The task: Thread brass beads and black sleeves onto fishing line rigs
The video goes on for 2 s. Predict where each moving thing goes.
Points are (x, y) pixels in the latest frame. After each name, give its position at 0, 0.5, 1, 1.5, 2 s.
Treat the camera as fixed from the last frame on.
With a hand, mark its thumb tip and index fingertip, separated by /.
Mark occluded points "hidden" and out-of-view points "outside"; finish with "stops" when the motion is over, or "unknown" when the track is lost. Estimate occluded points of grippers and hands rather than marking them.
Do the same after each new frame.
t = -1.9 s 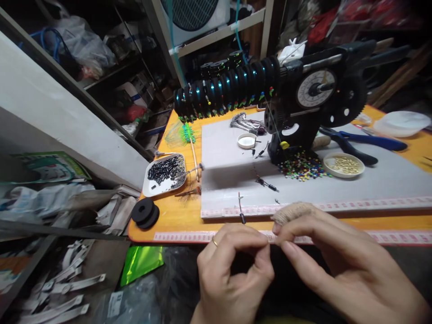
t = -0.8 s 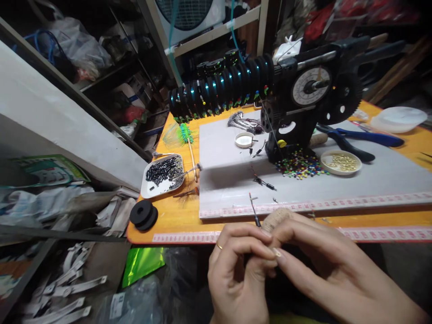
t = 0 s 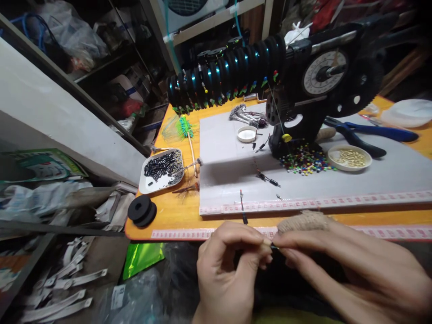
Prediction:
fishing line rig with black sleeves and beads: (273, 247) (266, 227) (271, 207) (273, 206) (276, 206)
left hand: (260, 239)/(269, 244) (246, 230)/(259, 230) (250, 204)/(258, 207) stops
right hand: (276, 270)/(272, 244) (282, 228)/(277, 234) unknown

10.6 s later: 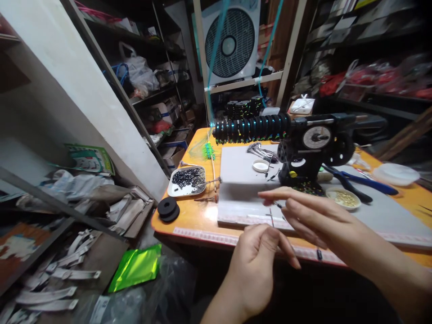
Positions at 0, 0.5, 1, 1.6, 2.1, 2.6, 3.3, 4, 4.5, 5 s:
fishing line rig with black sleeves and beads: (273, 220) (272, 232) (274, 234) (269, 211) (269, 215) (269, 216) (264, 249) (273, 250) (272, 255) (272, 250)
left hand: (275, 216)/(293, 257) (260, 246)/(302, 295) (266, 260)/(313, 317) (269, 198)/(283, 215) (269, 217)/(281, 239) (260, 235)/(286, 252) (256, 251)/(277, 274) (261, 248)/(292, 287) (257, 249)/(290, 299) (261, 249)/(296, 300)

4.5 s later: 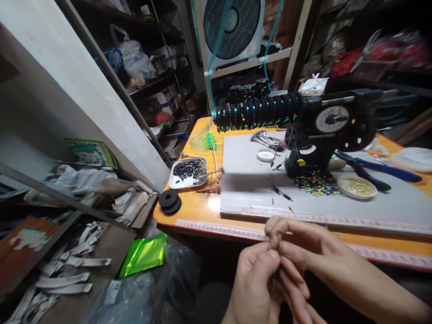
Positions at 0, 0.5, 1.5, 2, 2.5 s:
fishing line rig with black sleeves and beads: (278, 248) (278, 243) (272, 191) (275, 200) (264, 224)
left hand: (262, 242)/(298, 291) (267, 241)/(304, 293) (279, 183)/(287, 201) (286, 210)/(297, 240) (260, 219)/(287, 231)
right hand: (277, 246)/(271, 249) (272, 233)/(268, 250) unknown

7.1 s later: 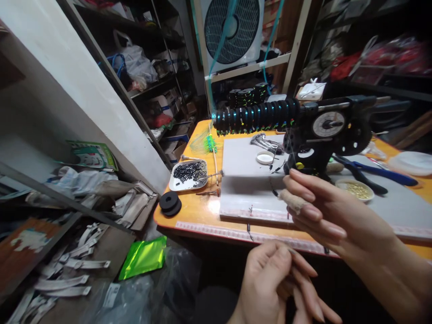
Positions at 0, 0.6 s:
fishing line rig with black sleeves and beads: (287, 225) (280, 267)
left hand: (273, 242)/(309, 278) (267, 264)/(297, 304)

